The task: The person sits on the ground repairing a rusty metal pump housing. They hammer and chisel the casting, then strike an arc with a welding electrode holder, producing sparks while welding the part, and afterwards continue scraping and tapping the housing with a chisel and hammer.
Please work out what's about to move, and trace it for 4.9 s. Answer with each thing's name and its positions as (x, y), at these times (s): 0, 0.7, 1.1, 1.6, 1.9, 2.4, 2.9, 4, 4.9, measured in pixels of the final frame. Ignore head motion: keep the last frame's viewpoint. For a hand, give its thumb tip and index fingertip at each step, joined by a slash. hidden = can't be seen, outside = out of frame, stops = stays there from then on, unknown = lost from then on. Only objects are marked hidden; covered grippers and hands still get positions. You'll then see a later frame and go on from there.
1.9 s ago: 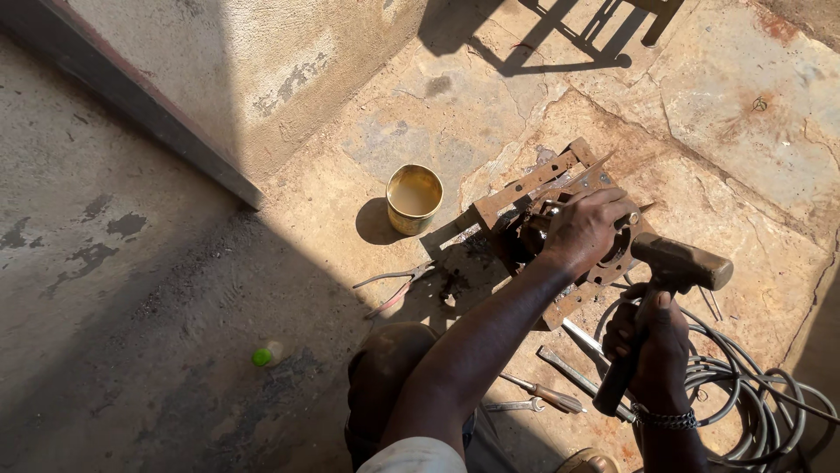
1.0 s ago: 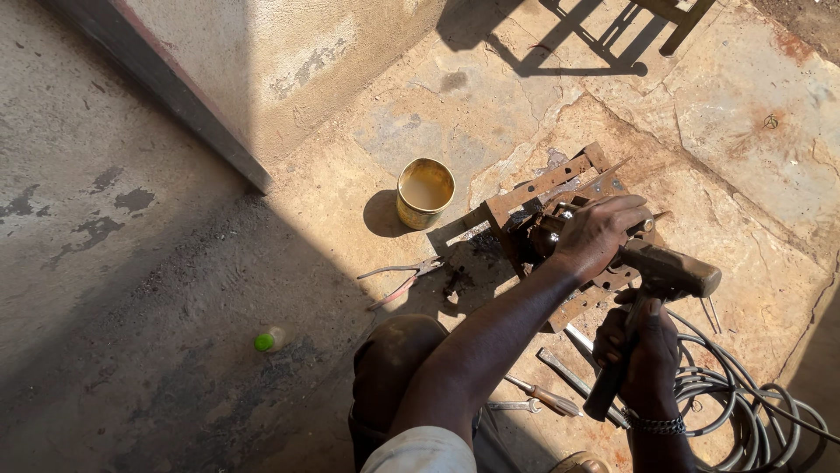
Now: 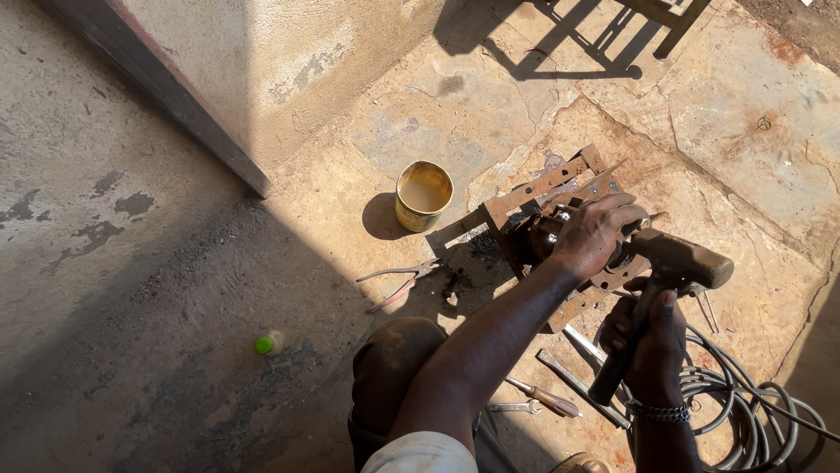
short sledge hammer: (659, 289) (676, 273) outside (687, 297) (675, 299) (655, 301) (655, 294) (633, 294) (654, 261)
rusty flanged pump housing: (588, 236) (584, 240) (591, 240) (581, 228) (584, 228) (581, 227) (579, 227) stops
left hand: (622, 224)/(648, 210) (592, 223)/(633, 201) (592, 239)/(625, 204) (592, 226)/(621, 186) (612, 223)/(632, 198) (606, 212)/(638, 198) (606, 215)/(634, 198) (604, 217)/(632, 200) (594, 214)/(618, 180)
right hand: (672, 289)/(629, 286) (692, 277)/(651, 278) outside (686, 303)/(649, 308) (674, 303)/(639, 307) (662, 301)/(624, 305) (663, 297)/(623, 301) (644, 296)/(605, 298) (663, 263)/(624, 267)

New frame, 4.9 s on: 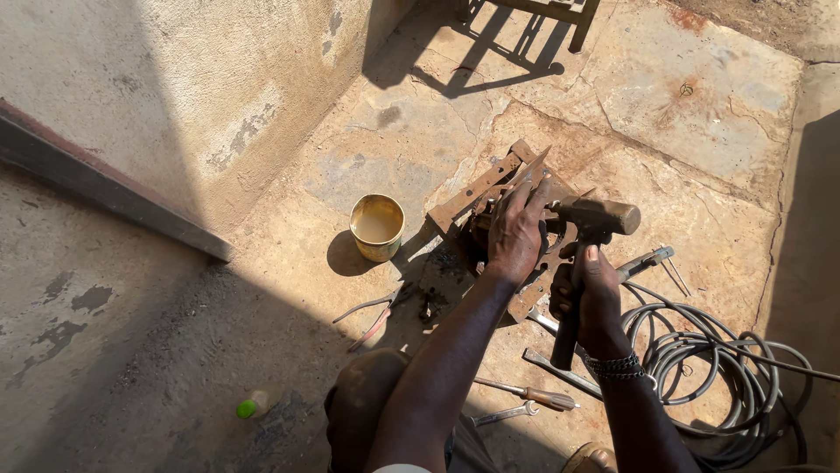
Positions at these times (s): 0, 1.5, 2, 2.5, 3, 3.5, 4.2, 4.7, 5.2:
short sledge hammer: (588, 244) (509, 399) (512, 373) stops
rusty flanged pump housing: (518, 223) (525, 222) (540, 224) (546, 195) (560, 214) (573, 214) (562, 218) (553, 211) (540, 218)
long steel chisel rod: (505, 388) (505, 388) (505, 388) (505, 388) (505, 388) (505, 388) (505, 388) (500, 384) outside
left hand: (535, 210)/(547, 174) (516, 202)/(531, 191) (494, 208)/(508, 178) (503, 213)/(501, 182) (537, 206)/(553, 182) (537, 215)/(548, 180) (518, 255)/(531, 192) (521, 241)/(515, 181) (464, 161)/(444, 136)
right hand: (597, 244)/(568, 254) (515, 400)/(511, 386) (516, 265)/(550, 236) (539, 201)/(520, 194) (521, 251)/(535, 209) (530, 237)/(533, 212) (517, 376)/(514, 362) (526, 386)/(526, 376) (735, 208)/(737, 205)

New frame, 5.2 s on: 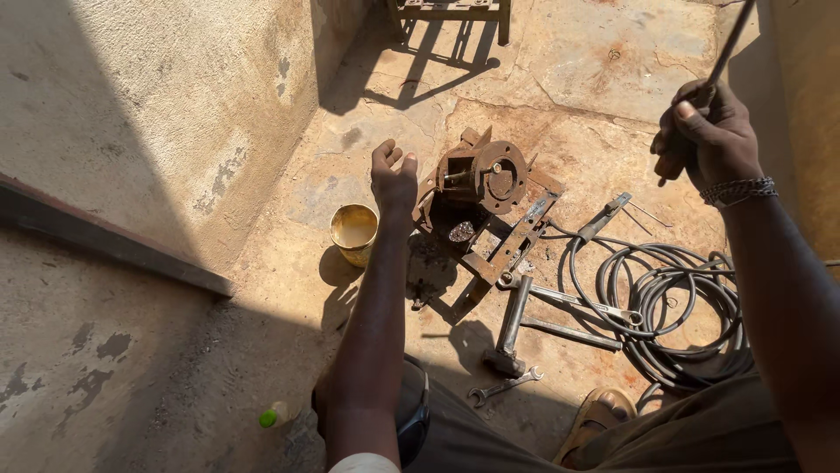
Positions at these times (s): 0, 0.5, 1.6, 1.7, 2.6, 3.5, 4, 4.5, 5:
long steel chisel rod: (724, 55) (757, 55) (499, 204) (495, 210) (477, 220) (648, 73) (567, 167) (532, 240) (465, 348)
short steel punch: (669, 168) (635, 121) hidden hidden hidden hidden hidden hidden hidden
left hand: (414, 155)/(392, 138) (390, 162)/(372, 149) (335, 156)/(334, 160) (321, 161)/(320, 163) (334, 166)/(332, 167) (356, 158)/(354, 159) (372, 156)/(372, 156) (385, 154)/(383, 151) (478, 209)/(452, 167)
right hand: (645, 138)/(647, 136) (656, 77)/(667, 74) (490, 271)/(488, 266) (489, 259)/(491, 261) (489, 279)/(487, 284) (597, 149)/(611, 159) (607, 179)/(617, 181) (571, 272)/(579, 272) (486, 257)/(495, 256)

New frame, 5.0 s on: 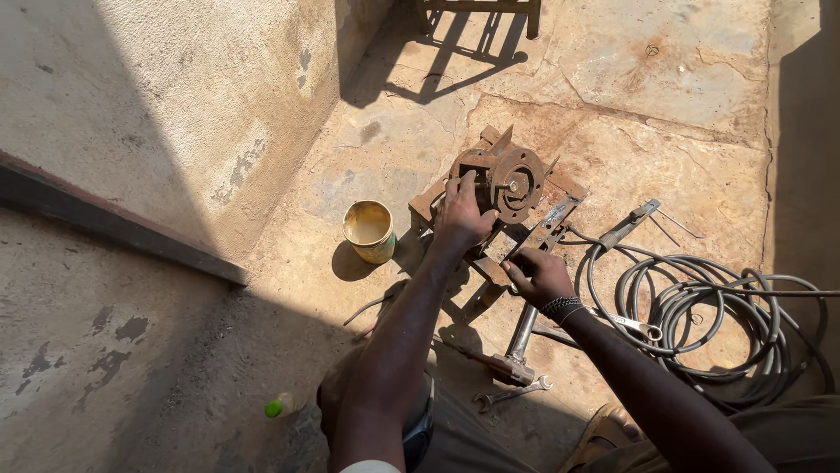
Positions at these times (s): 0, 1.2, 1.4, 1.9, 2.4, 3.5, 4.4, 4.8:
rusty flanged pump housing: (501, 185) (508, 183) (514, 180) (511, 196) (508, 197) (478, 199) (470, 189) (482, 189)
rusty metal base frame: (501, 219) (511, 215) (511, 215) (514, 202) (509, 204) (506, 207) (508, 199) (507, 194)
left hand: (494, 212)/(470, 167) (503, 230)/(497, 140) (512, 232)/(508, 133) (517, 234)/(505, 172) (511, 238)/(506, 177) (482, 167)/(459, 162) (492, 184)/(467, 164) (497, 162)/(476, 147)
right hand: (500, 263)/(509, 262) (541, 306)/(544, 284) (508, 296)/(522, 268) (485, 275)/(530, 239) (478, 283)/(532, 247) (481, 283)/(535, 254) (502, 296)/(547, 266) (494, 270)/(541, 249)

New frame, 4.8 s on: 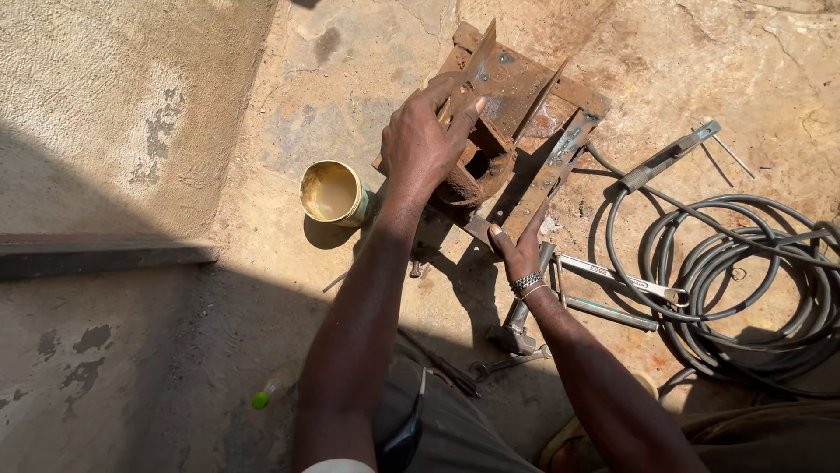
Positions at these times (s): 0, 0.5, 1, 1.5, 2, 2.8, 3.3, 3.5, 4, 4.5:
rusty flanged pump housing: (462, 151) (506, 175) (514, 174) (502, 174) (508, 162) (500, 174) stops
rusty metal base frame: (505, 131) (530, 148) stops
welding electrode holder: (669, 155) (669, 155) (669, 155) (663, 157) (774, 123) outside (815, 122) (780, 116) (790, 155) (723, 222)
dark sunglasses: (404, 436) (404, 436) (404, 436) hidden hidden outside outside outside outside outside
left hand: (484, 104)/(455, 77) (519, 145)/(484, 114) (524, 133)/(481, 105) (524, 200)/(506, 123) (527, 189)/(513, 113) outside/(400, 454) outside outside outside outside
right hand: (492, 226)/(551, 193) (538, 229)/(583, 178) (611, 215)/(612, 207) (606, 174)/(635, 180) (787, 109)/(759, 132) outside/(839, 202) unknown

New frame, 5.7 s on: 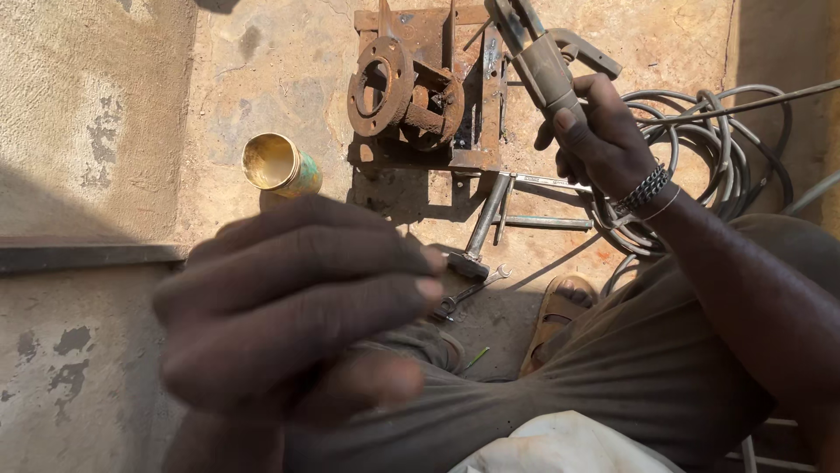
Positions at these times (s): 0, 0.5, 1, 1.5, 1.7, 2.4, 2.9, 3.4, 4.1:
welding electrode holder: (549, 79) (536, 72) (520, 67) (507, 73) (501, 74) (485, 72) (481, 78) stops
left hand: (435, 279)/(426, 258) (392, 158)/(381, 132) (389, 152)/(386, 123) (381, 150)/(377, 119) (379, 151)/(374, 121) (379, 150)/(372, 125) (372, 155)/(364, 144) (379, 157)/(368, 140) (379, 160)/(369, 144)
right hand: (559, 110)/(559, 98) (558, 114)/(574, 72) (539, 105)/(550, 65) (529, 114)/(538, 67) (525, 117)/(532, 68) (512, 113)/(514, 64) (511, 116)/(507, 75) (512, 117)/(510, 70) (516, 117)/(516, 72)

